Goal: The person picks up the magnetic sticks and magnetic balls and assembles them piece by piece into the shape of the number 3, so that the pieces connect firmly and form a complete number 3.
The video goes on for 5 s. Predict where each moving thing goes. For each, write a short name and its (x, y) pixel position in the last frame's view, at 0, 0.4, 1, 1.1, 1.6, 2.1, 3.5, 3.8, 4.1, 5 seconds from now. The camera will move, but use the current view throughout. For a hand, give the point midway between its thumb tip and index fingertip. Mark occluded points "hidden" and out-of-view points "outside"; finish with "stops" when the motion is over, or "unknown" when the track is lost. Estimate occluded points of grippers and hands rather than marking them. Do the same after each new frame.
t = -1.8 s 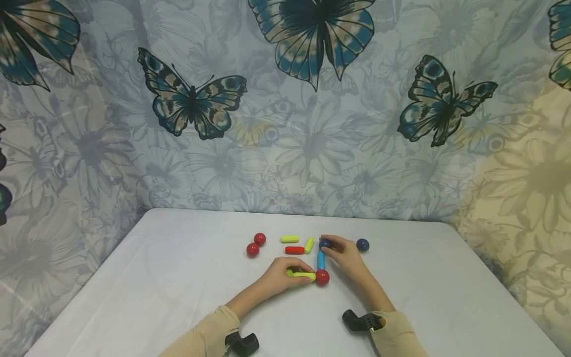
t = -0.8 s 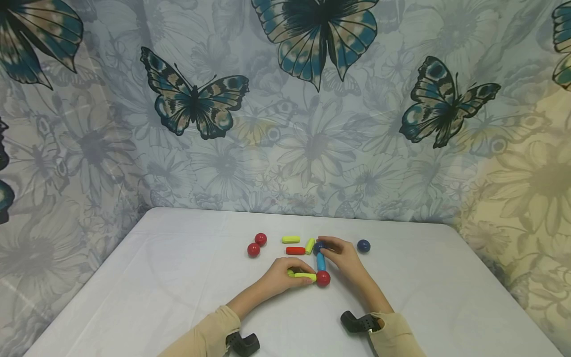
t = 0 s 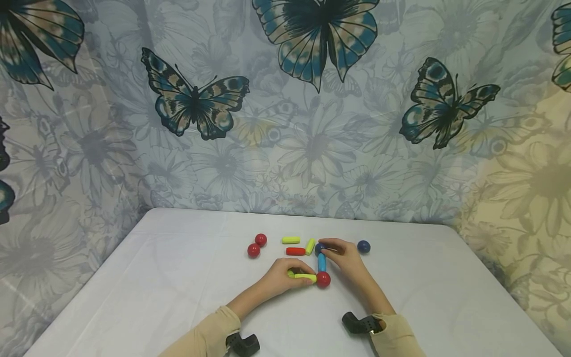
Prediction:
yellow-green magnetic stick: (310, 246) (310, 246) (310, 246) (310, 246) (310, 245) (310, 244) (311, 242) (311, 241) (313, 239) (318, 235)
right hand: (330, 246) (328, 244) (321, 244) (320, 245) (319, 245) (318, 244) (316, 243) (318, 241) (319, 239) (326, 233)

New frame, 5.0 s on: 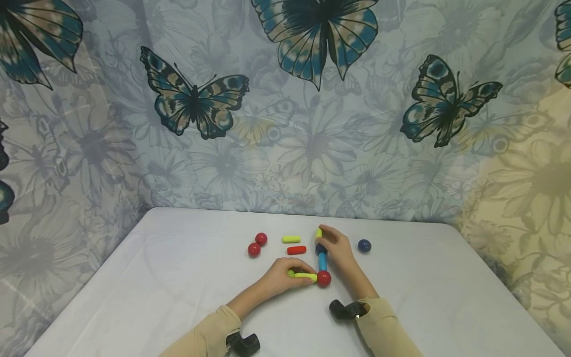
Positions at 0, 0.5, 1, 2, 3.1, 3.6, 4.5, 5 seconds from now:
left hand: (322, 278) (323, 278) (323, 279) (323, 279) (322, 278) (323, 279) (311, 252) (304, 239)
right hand: (327, 233) (329, 233) (330, 233) (332, 232) (332, 244) stops

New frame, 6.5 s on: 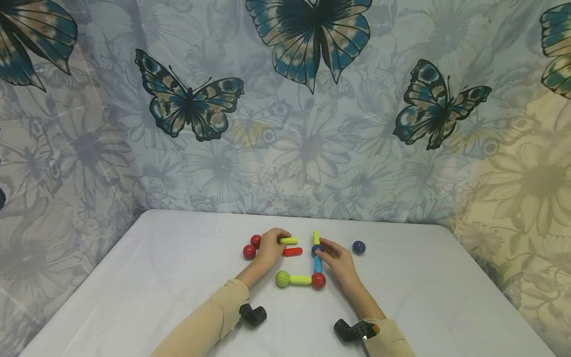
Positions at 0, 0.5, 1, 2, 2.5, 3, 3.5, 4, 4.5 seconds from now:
dark blue magnetic ball: (359, 247) (359, 247) (359, 247) (359, 247) (359, 247) (358, 246) (357, 246) (354, 243) (342, 236)
left hand: (295, 242) (299, 239) (312, 244) (323, 278) stops
right hand: (325, 246) (326, 246) (326, 246) (330, 240) (359, 232) (363, 244) (364, 244) (362, 241) (349, 233)

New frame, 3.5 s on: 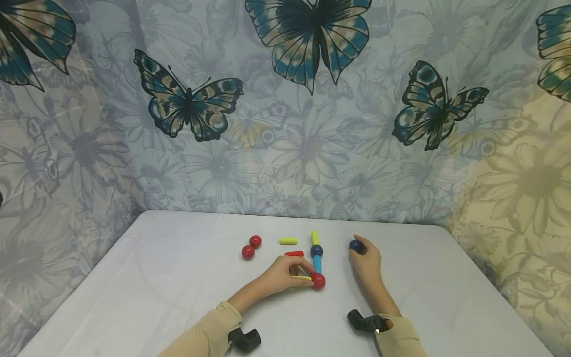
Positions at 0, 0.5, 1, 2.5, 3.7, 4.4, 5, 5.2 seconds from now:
dark blue magnetic ball: (356, 246) (353, 243) (341, 236) (316, 225) stops
right hand: (363, 245) (361, 242) (348, 234) (327, 224) (326, 229) (325, 241) stops

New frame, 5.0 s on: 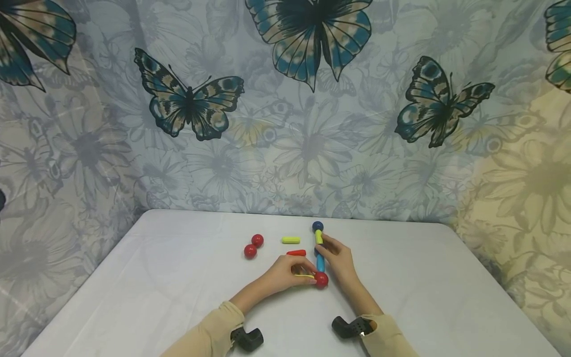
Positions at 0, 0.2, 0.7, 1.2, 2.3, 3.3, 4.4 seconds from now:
yellow-green magnetic stick: (291, 240) (291, 240) (291, 240) (291, 240) (293, 239) (298, 229) (304, 225)
left hand: (324, 278) (322, 271) (309, 244) (301, 237) (299, 239) (304, 229) (309, 226)

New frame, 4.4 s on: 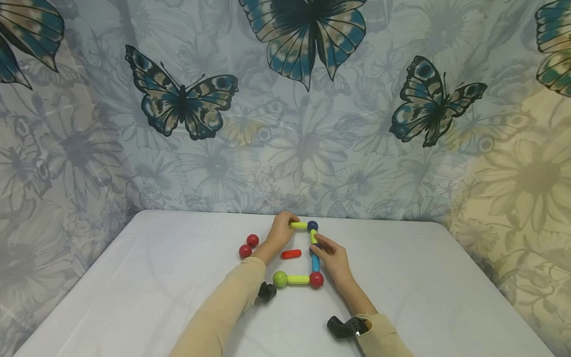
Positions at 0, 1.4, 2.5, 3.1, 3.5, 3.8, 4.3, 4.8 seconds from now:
left hand: (304, 225) (304, 224) (298, 224) (282, 223) (273, 229) (268, 234) (265, 238) (265, 239)

